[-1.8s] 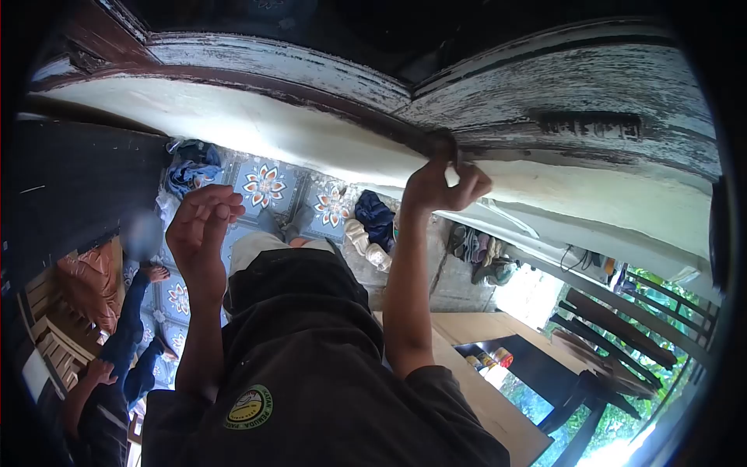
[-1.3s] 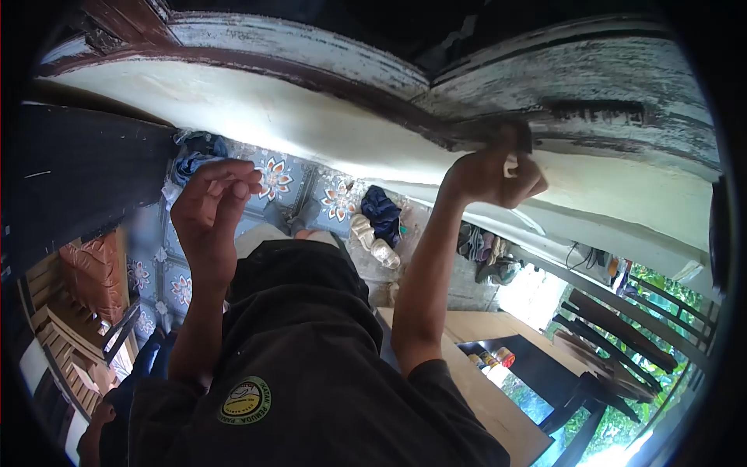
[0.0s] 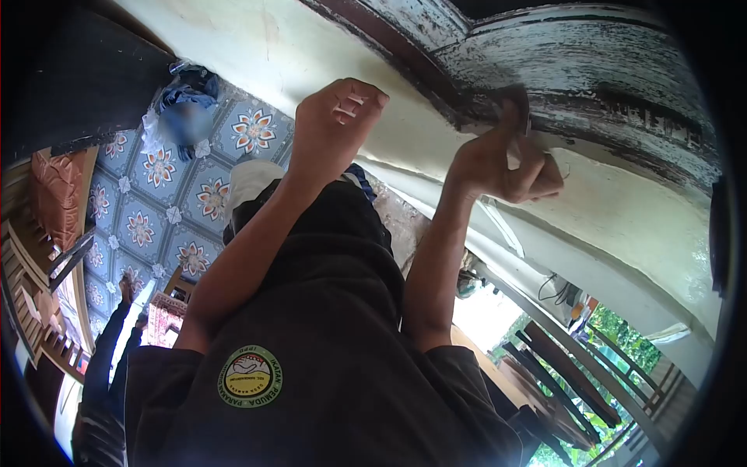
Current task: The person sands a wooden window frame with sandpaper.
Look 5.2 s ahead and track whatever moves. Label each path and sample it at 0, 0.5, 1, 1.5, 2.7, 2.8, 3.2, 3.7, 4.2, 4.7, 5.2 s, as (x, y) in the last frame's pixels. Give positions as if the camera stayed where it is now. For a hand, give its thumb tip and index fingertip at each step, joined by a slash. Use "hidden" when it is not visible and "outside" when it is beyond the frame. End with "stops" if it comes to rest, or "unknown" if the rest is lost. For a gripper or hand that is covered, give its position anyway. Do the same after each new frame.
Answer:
folded brown sandpaper: (510, 105) (468, 115) (478, 117) (470, 117) (411, 180) (395, 186) (413, 159) (481, 98) (533, 119) (489, 110) (552, 102)
left hand: (383, 103)/(384, 99) (412, 106)/(407, 102) (410, 100)/(409, 99) (408, 98)/(403, 96) (397, 177)/(411, 159) (395, 173)/(410, 157) (422, 122)/(424, 131) (356, 83)/(368, 74) unknown
right hand: (495, 105)/(501, 131) (471, 108)/(470, 134) (475, 113)/(471, 140) (463, 107)/(468, 129) (404, 209)/(441, 189) (391, 208)/(434, 178) (408, 167)/(441, 156) (460, 97)/(492, 117) (501, 111)/(549, 129) (477, 109)/(509, 113) (531, 98)/(568, 112)

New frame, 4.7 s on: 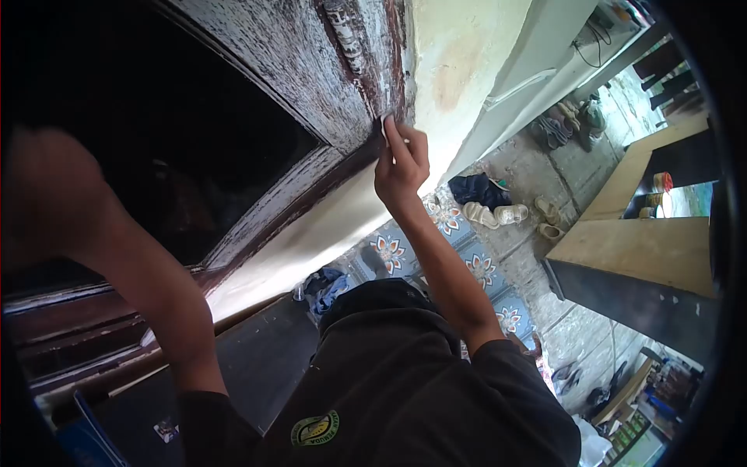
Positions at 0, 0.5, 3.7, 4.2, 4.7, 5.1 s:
folded brown sandpaper: (384, 126) (365, 99) (385, 122) (323, 183) (330, 222) (429, 137)
right hand: (385, 131)/(384, 114) (366, 110)/(368, 91) (381, 139)/(390, 119) (333, 192)/(333, 174) (332, 226)/(330, 215) (431, 146)/(429, 119)

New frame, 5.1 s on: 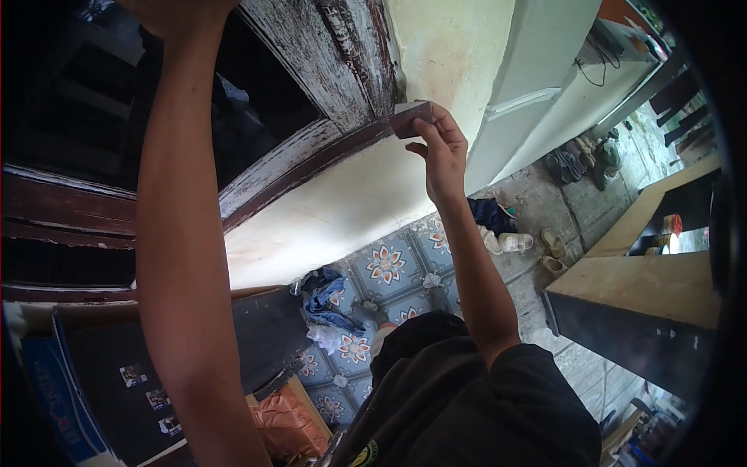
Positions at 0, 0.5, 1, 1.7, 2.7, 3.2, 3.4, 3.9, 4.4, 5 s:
folded brown sandpaper: (412, 118) (368, 58) (363, 65) (360, 74) (367, 132) (369, 132) (371, 131) (396, 138) (401, 121) (381, 85)
right hand: (412, 124)/(414, 103) (350, 81)/(359, 57) (353, 87)/(367, 62) (363, 90)/(358, 71) (351, 141)/(357, 129) (357, 128)/(379, 126) (361, 131)/(384, 124) (403, 130)/(404, 127) (397, 122)/(404, 116) (377, 104)/(386, 84)

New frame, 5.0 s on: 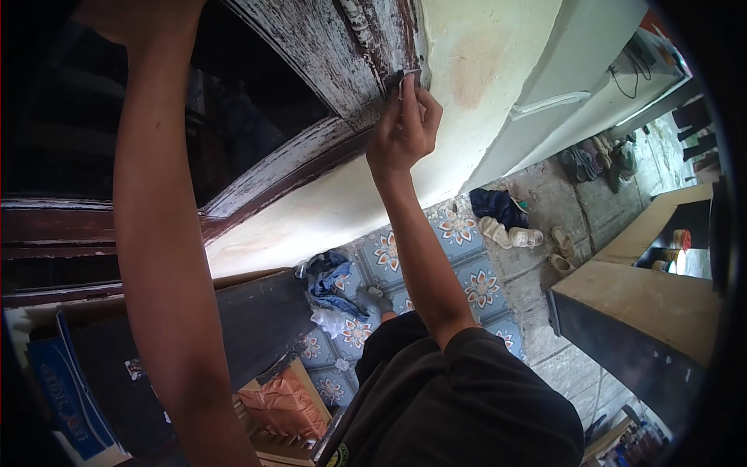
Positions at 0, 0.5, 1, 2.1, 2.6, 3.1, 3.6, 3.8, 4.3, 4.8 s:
folded brown sandpaper: (403, 81) (403, 116) (411, 94) (405, 109) (408, 93) (404, 75) (388, 120) (396, 66) (382, 97) (375, 75)
right hand: (396, 101)/(408, 80) (401, 123)/(408, 106) (404, 109)/(413, 93) (402, 111)/(408, 99) (399, 100)/(406, 84) (398, 91)/(406, 74) (387, 117)/(393, 102) (383, 88)/(391, 72) (381, 104)/(381, 86) (375, 96)/(372, 76)

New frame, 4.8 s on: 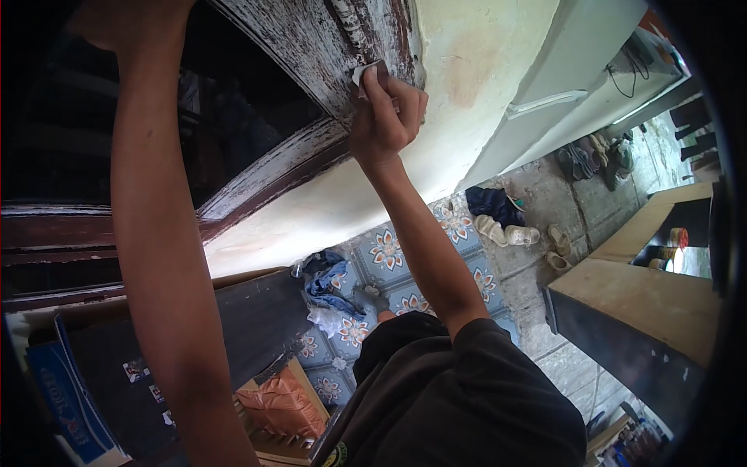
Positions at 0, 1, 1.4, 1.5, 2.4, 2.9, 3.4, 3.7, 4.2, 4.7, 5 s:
folded brown sandpaper: (369, 75) (416, 40) (394, 37) (408, 36) outside outside (394, 189) (466, 274) (477, 285) (489, 296) (502, 312)
right hand: (368, 97)/(365, 77) (419, 45)/(427, 30) (395, 36)/(403, 28) (402, 35)/(412, 26) outside outside (399, 199)/(402, 186) (464, 278)/(465, 270) (512, 264)/(515, 254) (487, 300)/(491, 291) (495, 320)/(502, 307)

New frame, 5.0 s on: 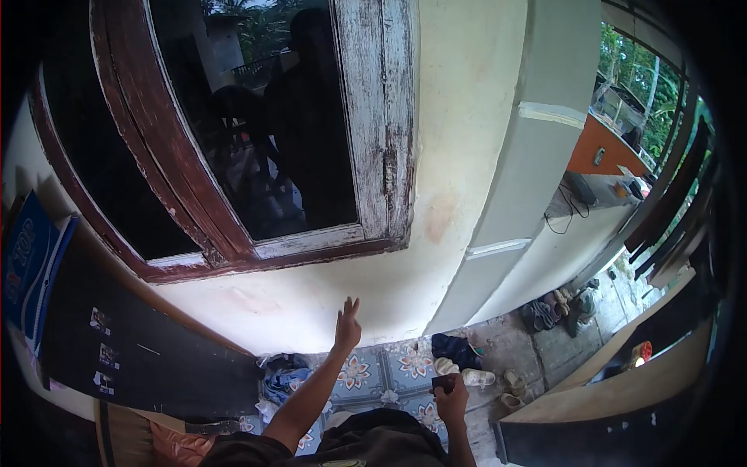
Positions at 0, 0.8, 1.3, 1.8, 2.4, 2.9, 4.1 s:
folded brown sandpaper: (442, 383) (302, 377) (325, 383) (349, 365) (406, 321) (400, 318) (353, 312)
left hand: (353, 322)/(357, 297) (292, 371)/(301, 371) (317, 378)/(325, 377) (342, 374)/(351, 358) (399, 334)/(405, 307) (402, 321)/(403, 312) (349, 317)/(357, 307)
right hand: (436, 388)/(443, 379) (301, 378)/(307, 368) (326, 384)/(330, 377) (351, 365)/(354, 359) (409, 323)/(415, 309) (451, 306)/(457, 301) (351, 320)/(361, 311)

